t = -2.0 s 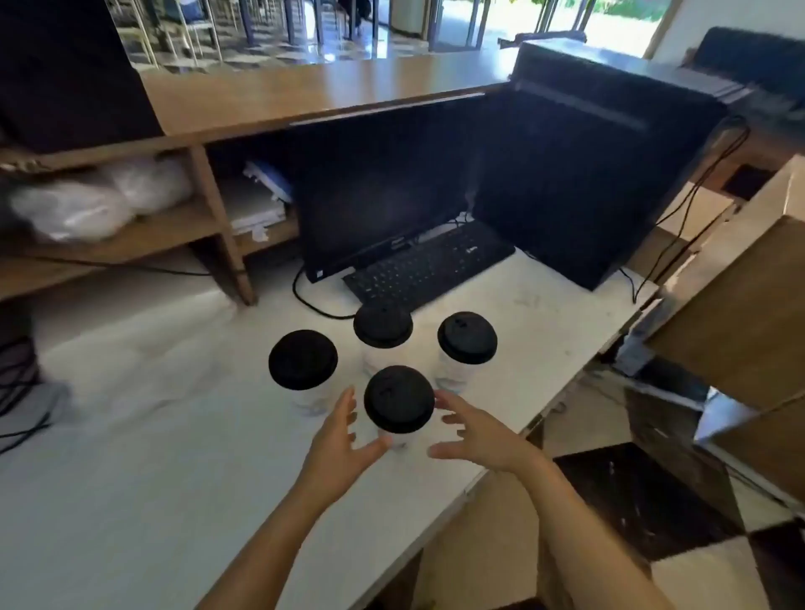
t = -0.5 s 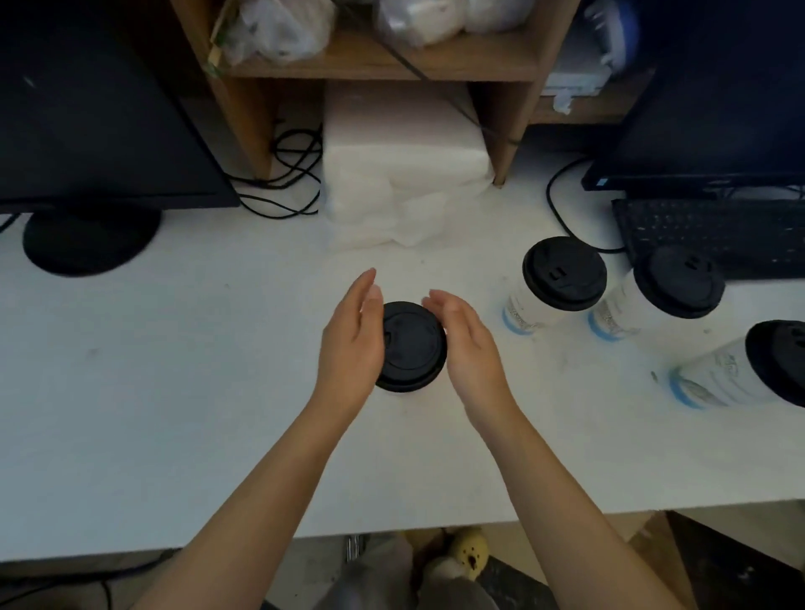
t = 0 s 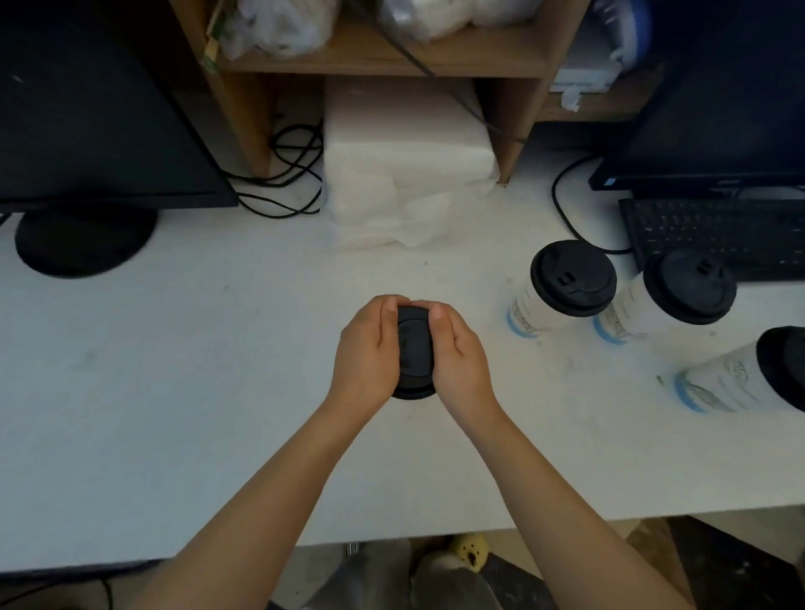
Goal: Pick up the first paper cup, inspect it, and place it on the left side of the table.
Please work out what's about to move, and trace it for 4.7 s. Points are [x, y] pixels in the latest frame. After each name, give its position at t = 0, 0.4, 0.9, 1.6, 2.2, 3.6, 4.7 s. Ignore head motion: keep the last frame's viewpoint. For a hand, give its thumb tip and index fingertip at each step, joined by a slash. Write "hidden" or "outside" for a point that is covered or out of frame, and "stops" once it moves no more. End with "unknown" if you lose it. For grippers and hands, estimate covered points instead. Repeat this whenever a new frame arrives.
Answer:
white paper cup with black lid: [414, 352] [411, 361] [413, 356] [403, 361] [397, 374] [387, 369] [645, 273]
left hand: [386, 298]/[412, 303] [446, 269]/[438, 264] [401, 300]/[410, 286] [436, 308]/[445, 306] [451, 305]/[451, 293] [437, 305]/[430, 275] [650, 348]/[676, 151]
right hand: [434, 309]/[406, 306] [433, 363]/[441, 348] [427, 297]/[411, 325] [390, 404]/[404, 329] [378, 404]/[386, 336] [359, 393]/[384, 335] [768, 239]/[653, 267]

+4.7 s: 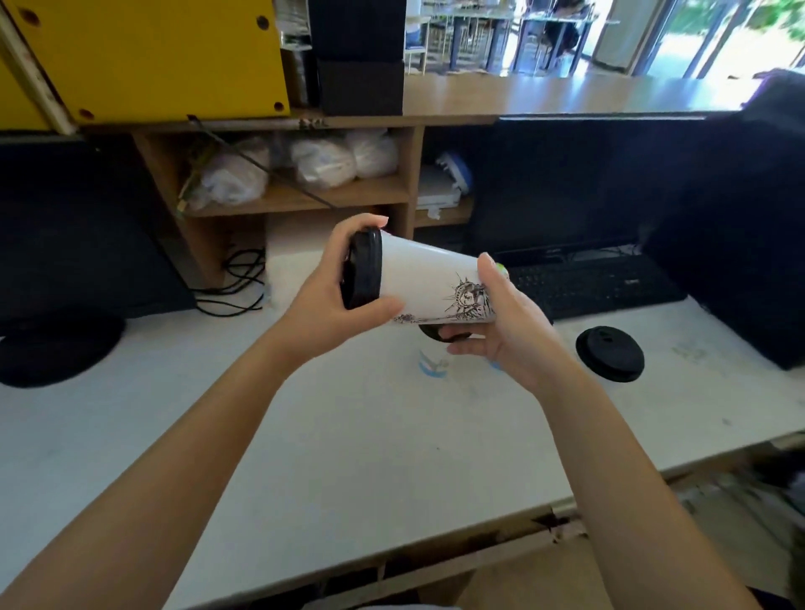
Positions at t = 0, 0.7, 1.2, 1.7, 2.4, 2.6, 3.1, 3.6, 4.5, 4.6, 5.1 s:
white paper cup with black lid: [421, 279] [439, 285] [437, 284] [436, 286] [437, 277] [443, 266] [445, 248] [417, 208] [386, 184] [378, 191] [365, 233]
left hand: [405, 301]/[388, 218] [407, 268]/[400, 245] [399, 268]/[395, 222] [411, 281]/[404, 244] [392, 284]/[394, 232] [402, 296]/[396, 235] [417, 297]/[397, 237] [413, 275]/[385, 232] [402, 248]/[379, 223] [384, 246]/[371, 233] [317, 238]/[354, 238]
right hand: [475, 256]/[446, 284] [478, 281]/[477, 266] [467, 280]/[473, 269] [484, 266]/[468, 272] [469, 281]/[472, 261] [474, 272]/[468, 257] [474, 238]/[472, 228] [419, 190]/[438, 159] [362, 174]/[383, 128] [361, 177]/[386, 135] [379, 223]/[389, 205]

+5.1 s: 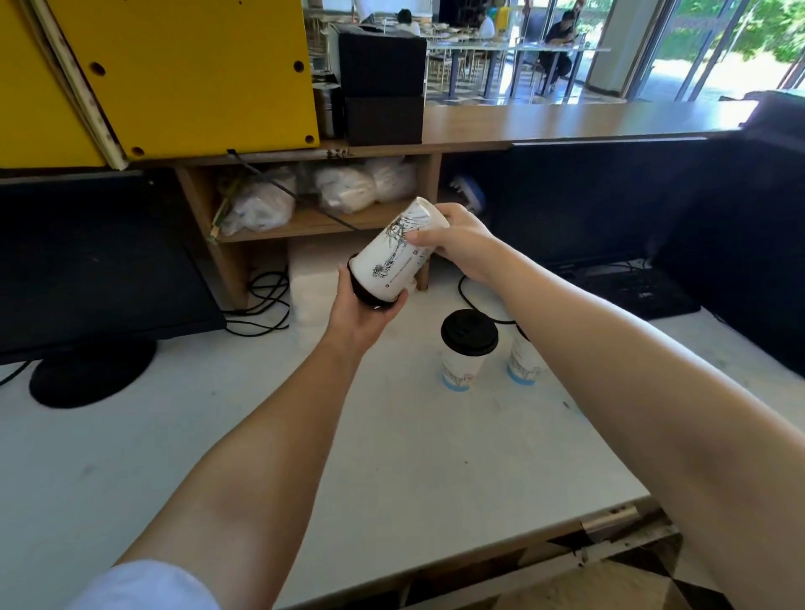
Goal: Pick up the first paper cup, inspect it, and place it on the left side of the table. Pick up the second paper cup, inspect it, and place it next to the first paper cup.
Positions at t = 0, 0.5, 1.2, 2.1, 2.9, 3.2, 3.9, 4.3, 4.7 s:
white paper cup with black lid: [395, 253] [387, 281] [381, 276] [356, 273] [324, 352] stops
white paper cup with black lid: [465, 348] [465, 348] [465, 348] [465, 348] [465, 348] [465, 348] [470, 339] [446, 342] [407, 390]
left hand: [348, 259]/[381, 257] [338, 262]/[361, 271] [361, 231]/[358, 243] [362, 280]/[343, 255] [331, 373]/[308, 339] [332, 388]/[307, 379] [461, 365]/[452, 324] [442, 367]/[428, 324] [419, 416]/[386, 374]
right hand: [408, 243]/[416, 226] [411, 291]/[425, 266] [395, 322]/[403, 287] [340, 328]/[358, 291] [333, 385]/[340, 358] [343, 395]/[346, 366] [459, 374]/[478, 345] [438, 377]/[450, 346] [412, 428]/[415, 380]

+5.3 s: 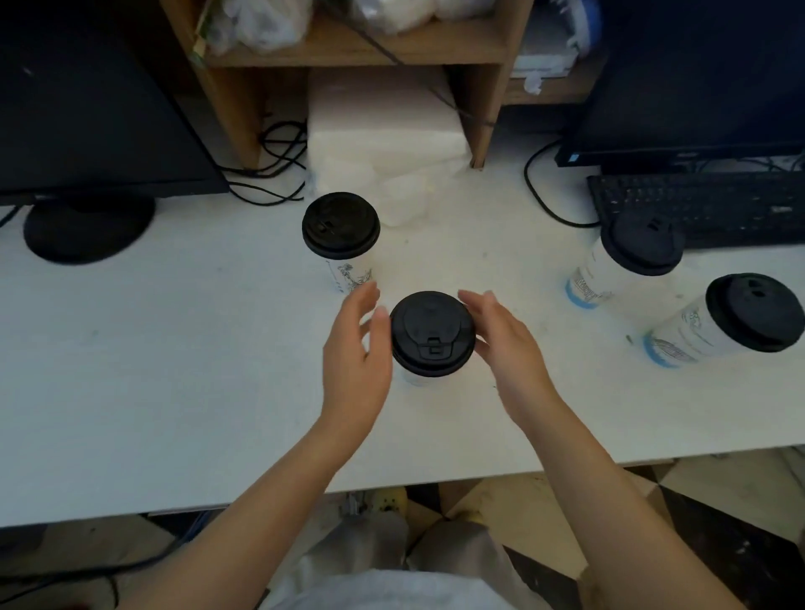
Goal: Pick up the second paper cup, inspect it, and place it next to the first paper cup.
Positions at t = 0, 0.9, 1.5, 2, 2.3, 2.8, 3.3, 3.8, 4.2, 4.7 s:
white paper cup with black lid: [431, 338] [431, 344] [436, 345] [415, 347] [413, 354] [406, 354] [407, 349] [404, 353] [401, 345] [508, 181]
left hand: [379, 309]/[376, 280] [438, 266]/[443, 261] [417, 279]/[431, 291] [448, 302]/[451, 270] [473, 303]/[468, 276] [476, 309]/[474, 285] [444, 293]/[440, 286] [449, 282]/[440, 251] [454, 283]/[446, 256] [581, 61]/[494, 82]
right hand: [482, 296]/[454, 291] [459, 331]/[466, 321] [452, 290]/[425, 299] [433, 382]/[430, 329] [397, 386]/[411, 328] [394, 382]/[402, 329] [384, 374]/[404, 327] [375, 380]/[403, 329] [380, 378]/[406, 324] [468, 246]/[519, 194]

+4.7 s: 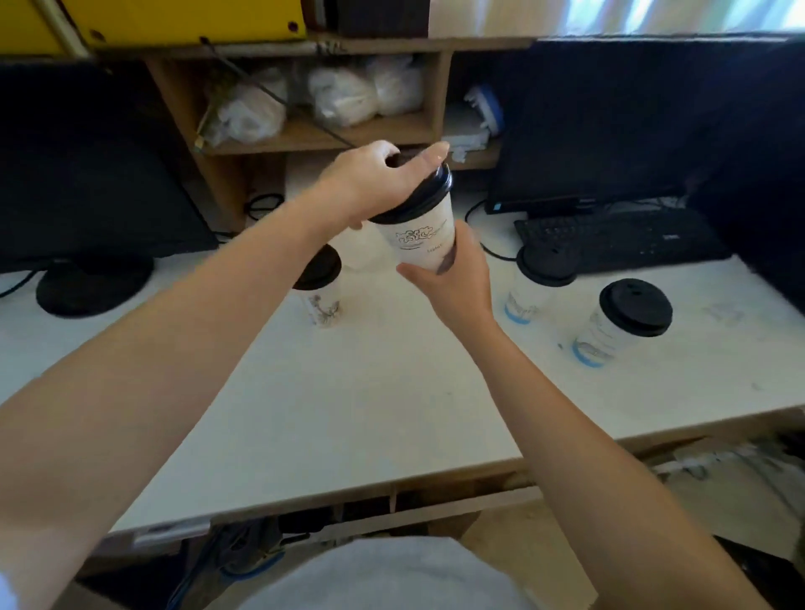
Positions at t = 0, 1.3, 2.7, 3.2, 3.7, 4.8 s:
white paper cup with black lid: [419, 216] [447, 188] [425, 211] [440, 140] [423, 139] [407, 167]
left hand: [440, 140]/[402, 155] [425, 184]/[408, 153] [401, 240]/[385, 153] [432, 197]/[406, 145] [435, 204]/[399, 157] [375, 161]/[378, 165]
right hand: [399, 265]/[432, 227] [487, 192]/[490, 158] [458, 201]/[449, 199] [456, 100]/[459, 92] [407, 114]/[424, 71] [439, 185]/[443, 148]

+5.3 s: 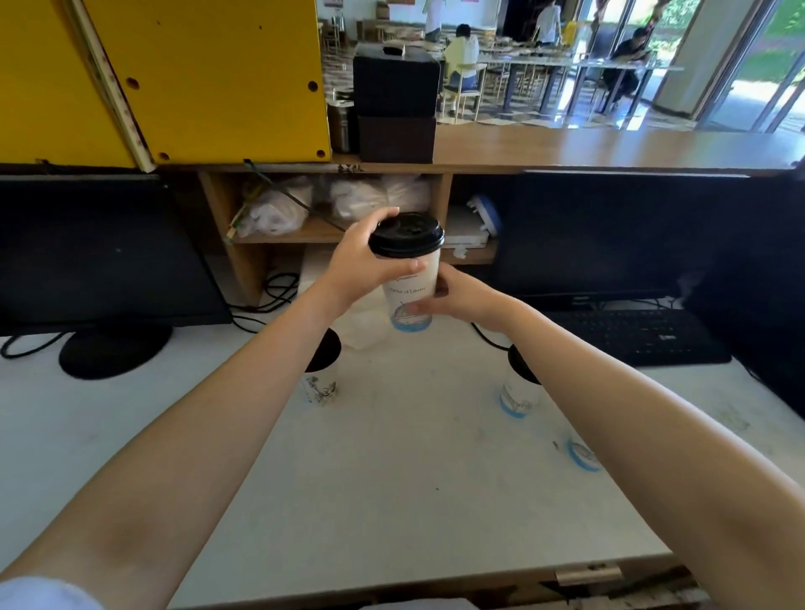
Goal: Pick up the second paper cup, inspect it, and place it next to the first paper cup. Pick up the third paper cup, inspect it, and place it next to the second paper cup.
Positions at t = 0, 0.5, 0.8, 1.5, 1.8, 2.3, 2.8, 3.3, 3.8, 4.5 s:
white paper cup with black lid: [409, 268] [418, 229] [410, 290] [373, 354] stops
white paper cup with black lid: [521, 382] [521, 382] [521, 382] [521, 382] [521, 382] [521, 382] [537, 363] [504, 341] [389, 407] [374, 418]
left hand: [425, 262]/[396, 209] [433, 239]/[409, 201] [425, 304]/[399, 269] [390, 369]/[363, 342] [382, 373]/[368, 374] [462, 395]/[450, 377] [529, 387]/[530, 340] [496, 367]/[489, 322] [392, 440]/[370, 390] [347, 390]/[360, 386]
right hand: [405, 314]/[410, 277] [412, 267]/[424, 236] [399, 325]/[414, 293] [374, 389]/[386, 356] [373, 391]/[380, 359] [477, 413]/[484, 416] [519, 378]/[554, 358] [492, 368]/[510, 330] [389, 445]/[394, 387] [379, 386]/[363, 390]

